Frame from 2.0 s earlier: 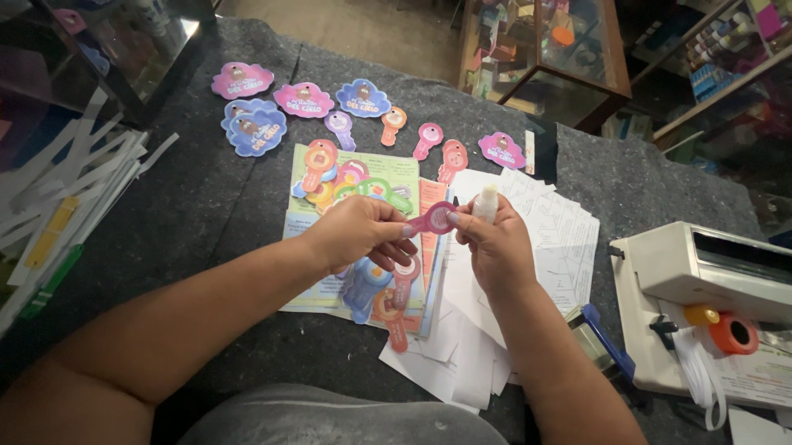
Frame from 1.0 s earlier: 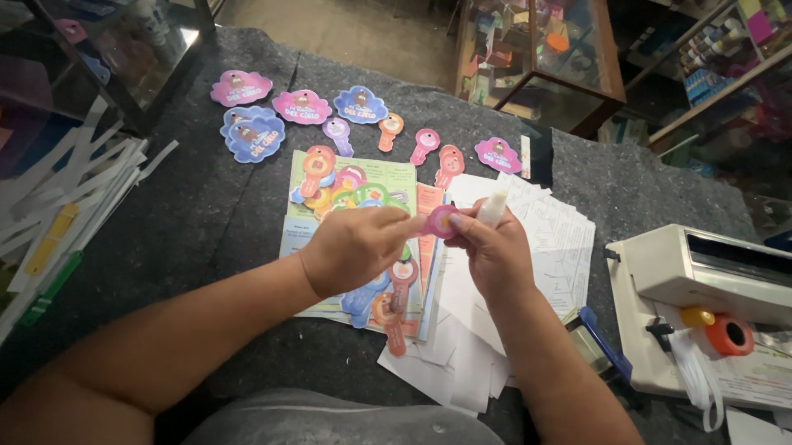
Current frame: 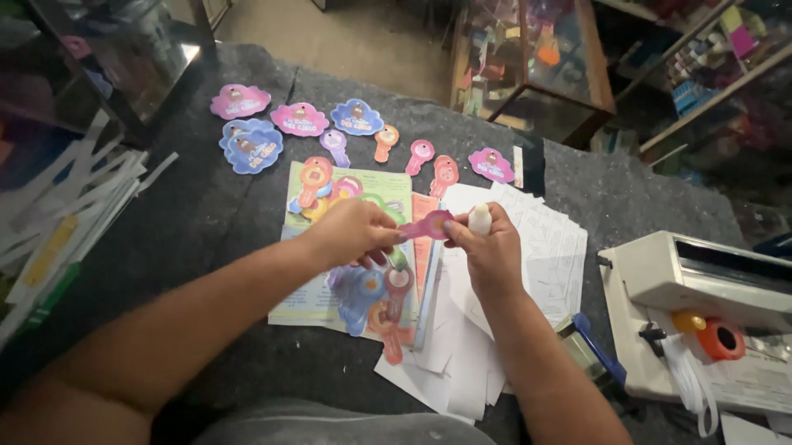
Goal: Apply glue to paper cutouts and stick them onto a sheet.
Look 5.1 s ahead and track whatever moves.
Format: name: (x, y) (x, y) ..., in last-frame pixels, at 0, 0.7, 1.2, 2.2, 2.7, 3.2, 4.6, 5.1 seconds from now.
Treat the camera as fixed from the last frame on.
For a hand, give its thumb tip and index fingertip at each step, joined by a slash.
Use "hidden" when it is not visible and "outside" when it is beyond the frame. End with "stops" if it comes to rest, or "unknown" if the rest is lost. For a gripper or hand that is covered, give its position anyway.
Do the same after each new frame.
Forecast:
small white glue bottle: (480, 220) (495, 219) (497, 217) (515, 211) (512, 211) (514, 210) (463, 211) (456, 229)
magenta key-shaped paper cutout: (428, 226) (444, 222) (447, 219) (431, 143) (426, 149) stops
blue key-shaped cutout with white backing: hidden (368, 229) (368, 229) (368, 229) (368, 229) (368, 229) (378, 204) (398, 232)
left hand: (401, 238)/(398, 234) (415, 161)/(404, 160) (398, 157)/(393, 159) (418, 154)/(416, 151) (417, 170)/(409, 156) (426, 137)/(403, 146) (380, 199)/(389, 198) (404, 225)/(414, 222)
right hand: (445, 222)/(465, 219) (460, 219)/(481, 217) (462, 218)/(481, 217) (480, 211)/(497, 213) (478, 212)/(494, 214) (480, 211)/(496, 211) (450, 229)/(456, 215) (431, 241)/(454, 225)

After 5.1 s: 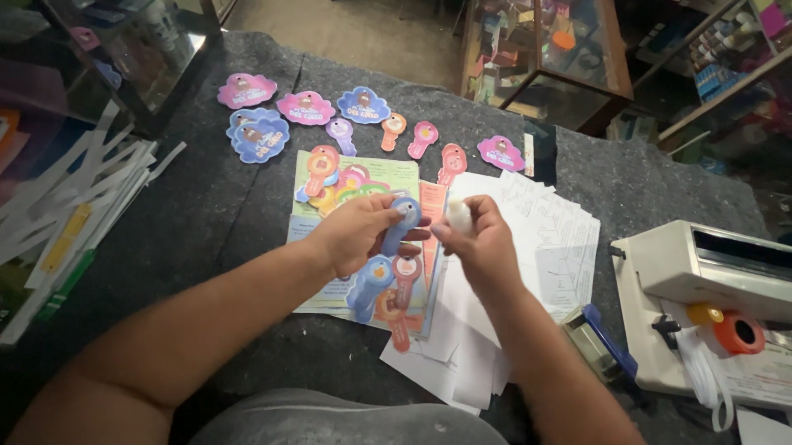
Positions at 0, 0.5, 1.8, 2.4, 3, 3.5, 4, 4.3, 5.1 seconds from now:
small white glue bottle: (459, 216) (453, 217) (460, 207) (466, 217) (480, 219) (477, 220) (477, 219) (483, 217) (467, 224)
blue key-shaped cutout with white backing: (401, 220) (410, 231) (411, 223) (421, 227) (421, 227) (427, 234) (430, 232) (428, 232) (422, 231)
left hand: (407, 212)/(417, 210) (414, 223)/(423, 222) (408, 226)/(416, 214) (414, 220)/(428, 220) (414, 214)/(417, 215) (421, 226)/(423, 228) (416, 228)/(420, 231) (416, 223)/(416, 225) (421, 215)/(418, 224)
right hand: (434, 229)/(457, 213) (424, 226)/(452, 212) (442, 222)/(459, 204) (446, 220)/(459, 208) (455, 213)/(466, 217) (452, 213)/(462, 216) (450, 212)/(460, 214) (459, 207)/(470, 214) (443, 218)/(453, 218)

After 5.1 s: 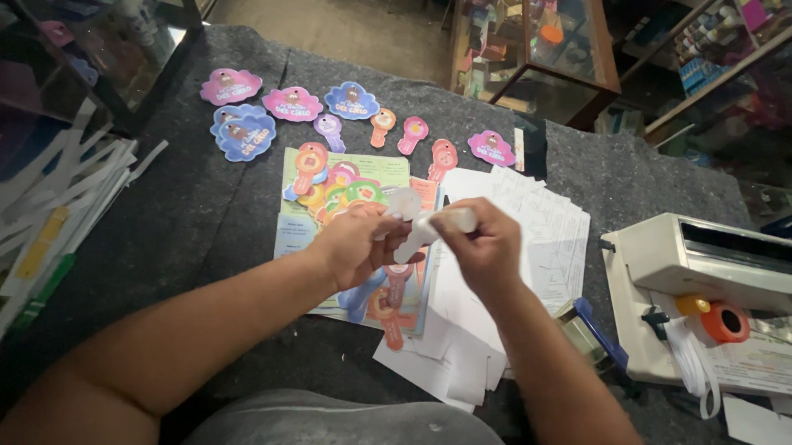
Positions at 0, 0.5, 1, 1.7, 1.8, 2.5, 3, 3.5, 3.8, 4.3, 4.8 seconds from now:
small white glue bottle: (457, 220) (456, 219) (444, 227) (436, 232) (437, 232) (453, 224) (436, 234) (442, 229) (413, 256) (503, 181) (491, 192)
left hand: (411, 211)/(408, 221) (397, 214)/(398, 217) (397, 213)/(398, 218) (405, 221)/(401, 211) (406, 221)/(404, 212) (412, 222)/(412, 211) (404, 226)/(402, 208) (405, 226)/(401, 215) (401, 230)/(396, 219) (402, 218)/(403, 206) (415, 234)/(418, 216)
right hand: (433, 214)/(443, 214) (433, 212)/(441, 217) (421, 221)/(431, 223) (413, 227)/(424, 225) (416, 225)/(426, 225) (427, 218)/(436, 221) (412, 230)/(423, 226) (420, 226)/(427, 223) (389, 255)/(401, 243) (508, 186)/(512, 178) (480, 198)/(486, 192)

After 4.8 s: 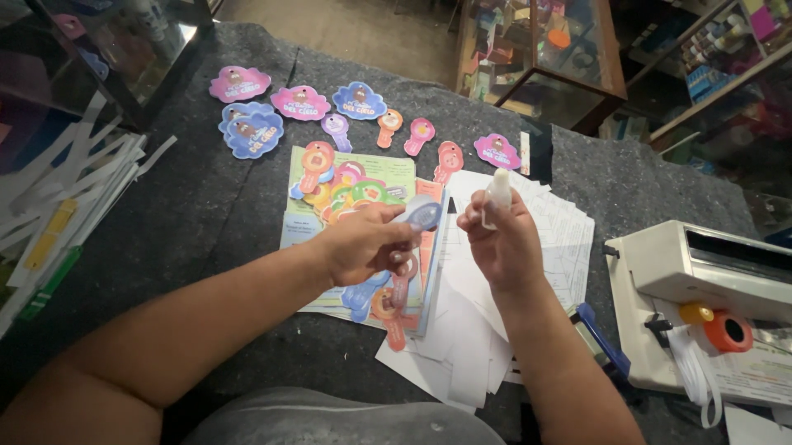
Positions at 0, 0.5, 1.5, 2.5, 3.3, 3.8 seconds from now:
small white glue bottle: (497, 195) (482, 215) (498, 207) (469, 221) (482, 213) (471, 224)
blue key-shaped cutout with white backing: (420, 218) (422, 225) (436, 219) (422, 224) (430, 226) (427, 230)
left hand: (421, 235)/(424, 217) (424, 234)/(425, 252) (416, 240)/(417, 228) (419, 236)/(421, 232) (413, 229)/(414, 226) (424, 232)/(421, 230)
right hand: (486, 201)/(492, 195) (443, 222)/(460, 215) (451, 213)/(472, 210) (434, 228)/(451, 222) (444, 221)/(459, 219) (437, 234)/(451, 230)

